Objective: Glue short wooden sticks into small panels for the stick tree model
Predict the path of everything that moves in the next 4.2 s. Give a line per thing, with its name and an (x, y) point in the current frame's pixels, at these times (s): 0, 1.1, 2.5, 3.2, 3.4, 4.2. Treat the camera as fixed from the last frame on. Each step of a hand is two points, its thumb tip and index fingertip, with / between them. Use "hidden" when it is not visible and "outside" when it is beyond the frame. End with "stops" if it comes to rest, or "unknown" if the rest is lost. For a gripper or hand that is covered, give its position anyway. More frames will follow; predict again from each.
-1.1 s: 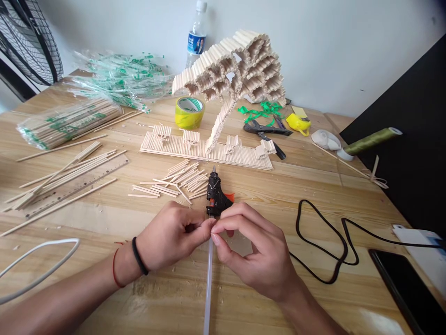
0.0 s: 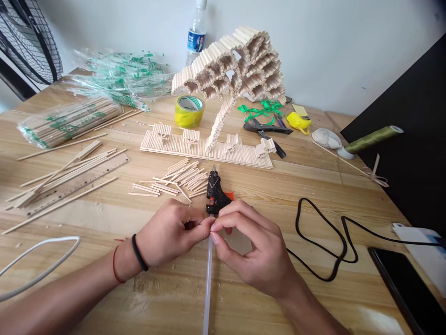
left hand: (212, 219)/(185, 236) (213, 219)/(185, 237) (214, 221)/(188, 238) (215, 220)/(188, 237) (215, 218)/(191, 238) (215, 223)/(225, 219)
right hand: (217, 227)/(215, 238) (219, 228)/(215, 239) (217, 226)/(216, 236) (220, 225)/(219, 233) (222, 223)/(221, 233) (225, 213)/(223, 223)

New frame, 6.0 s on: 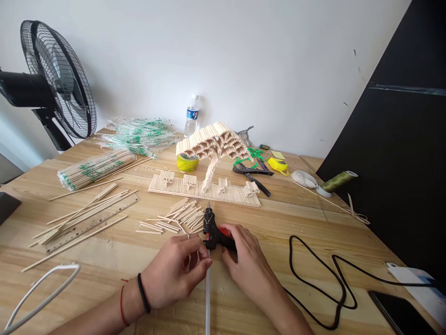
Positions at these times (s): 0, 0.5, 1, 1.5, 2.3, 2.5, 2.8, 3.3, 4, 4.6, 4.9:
black hot glue gun: (214, 232) (231, 217) (226, 223) (222, 228) (221, 235) (225, 228) (235, 219) (234, 190) (226, 177) (248, 205) (249, 213)
left hand: (209, 259)/(205, 268) (209, 265)/(203, 273) (210, 259)/(205, 269) (206, 253)/(204, 262) (203, 246)/(202, 257) (204, 249)/(202, 259) (207, 265)/(206, 274) (207, 284)/(206, 291) (207, 286)/(205, 292) (203, 270)/(207, 280) (203, 256)/(204, 265)
right hand: (229, 248)/(217, 229) (235, 232)/(235, 216) (233, 235)/(229, 219) (234, 239)/(226, 222) (229, 243)/(221, 230) (230, 237)/(225, 224) (229, 226)/(228, 221) (229, 197)/(228, 207) (217, 181)/(218, 194) (243, 211)/(237, 216) (243, 220)/(235, 223)

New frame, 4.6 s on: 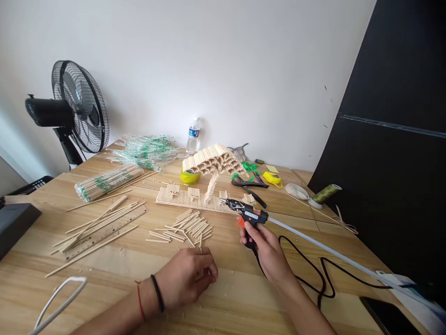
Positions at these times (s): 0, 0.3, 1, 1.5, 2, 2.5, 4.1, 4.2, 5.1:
black hot glue gun: (248, 215) (248, 223) (240, 227) (244, 227) (241, 223) (228, 202) (213, 198) (212, 203) (239, 231)
left hand: (210, 276)/(215, 285) (210, 263)/(211, 272) (194, 190)/(189, 184) (194, 192)/(189, 187) (205, 227)/(206, 230) (215, 244)/(218, 254) (209, 240)/(205, 254) (207, 239)/(204, 253) (204, 218)/(194, 233)
right hand: (244, 221)/(238, 226) (244, 229)/(237, 233) (239, 233)/(231, 235) (244, 233)/(235, 235) (240, 230)/(232, 236) (224, 209)/(220, 211) (218, 207)/(214, 197) (218, 211)/(213, 201) (241, 240)/(235, 243)

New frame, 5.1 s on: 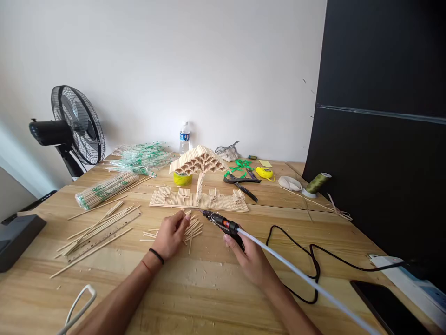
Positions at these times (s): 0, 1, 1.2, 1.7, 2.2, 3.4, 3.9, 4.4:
black hot glue gun: (225, 225) (230, 224) (230, 224) (228, 226) (227, 227) (227, 228) (227, 228) (240, 236)
left hand: (191, 215)/(184, 230) (185, 230)/(188, 231) (184, 232)/(188, 236) (183, 237)/(187, 246) (184, 233)/(192, 241) (183, 232)/(188, 241) (181, 237)/(179, 238) (182, 230)/(184, 236)
right hand: (226, 233)/(223, 237) (230, 232)/(225, 231) (230, 233)/(225, 232) (227, 234)/(228, 238) (226, 235)/(225, 232) (227, 235)/(226, 231) (227, 235)/(227, 234) (228, 235)/(230, 246)

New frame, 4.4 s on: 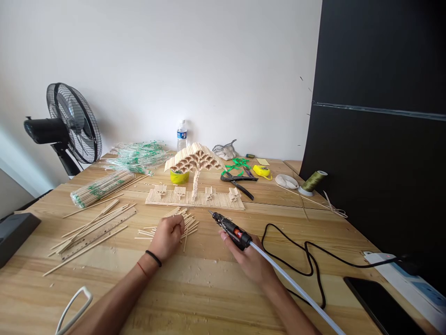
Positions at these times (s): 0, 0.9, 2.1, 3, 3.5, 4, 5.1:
black hot glue gun: (234, 234) (233, 234) (231, 234) (235, 232) (242, 231) (244, 231) (231, 238)
short wooden stick: hidden hidden hidden (206, 227) (212, 231) (218, 246) (214, 251)
left hand: (177, 228)/(179, 234) (186, 230)/(186, 233) (187, 234)/(186, 236) (197, 228)/(196, 235) (211, 235)/(206, 237) (217, 251)/(216, 253) (214, 253)/(214, 260)
right hand: (222, 233)/(224, 244) (222, 233)/(231, 249) (220, 234)/(234, 250) (221, 232)/(231, 247) (224, 232)/(223, 238) (227, 231)/(223, 238) (213, 242)/(213, 247)

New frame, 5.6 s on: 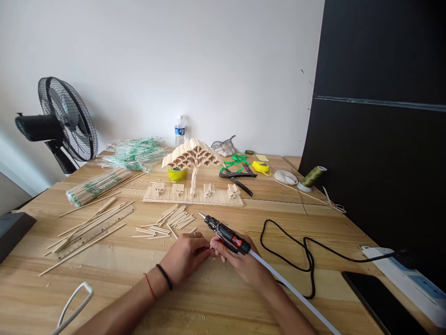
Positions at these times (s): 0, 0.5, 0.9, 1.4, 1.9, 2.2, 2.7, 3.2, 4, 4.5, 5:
black hot glue gun: (228, 237) (232, 234) (244, 229) (248, 227) (248, 225) (247, 226) (245, 226) stops
short wooden stick: (212, 246) (212, 244) (214, 239) (215, 232) (216, 232) (216, 234) stops
left hand: (215, 248)/(214, 258) (213, 248)/(214, 256) (207, 244)/(208, 250) (205, 237)/(205, 244) (199, 234)/(206, 239) (197, 230)/(205, 239) (196, 229)/(201, 235) (198, 228)/(200, 235) (197, 229)/(202, 234) (195, 230)/(203, 233) (192, 230)/(203, 235)
right hand: (210, 241)/(212, 246) (212, 237)/(215, 243) (222, 229)/(221, 234) (226, 226)/(225, 232) (227, 223)/(227, 230) (227, 224)/(226, 230) (226, 225)/(225, 231) stops

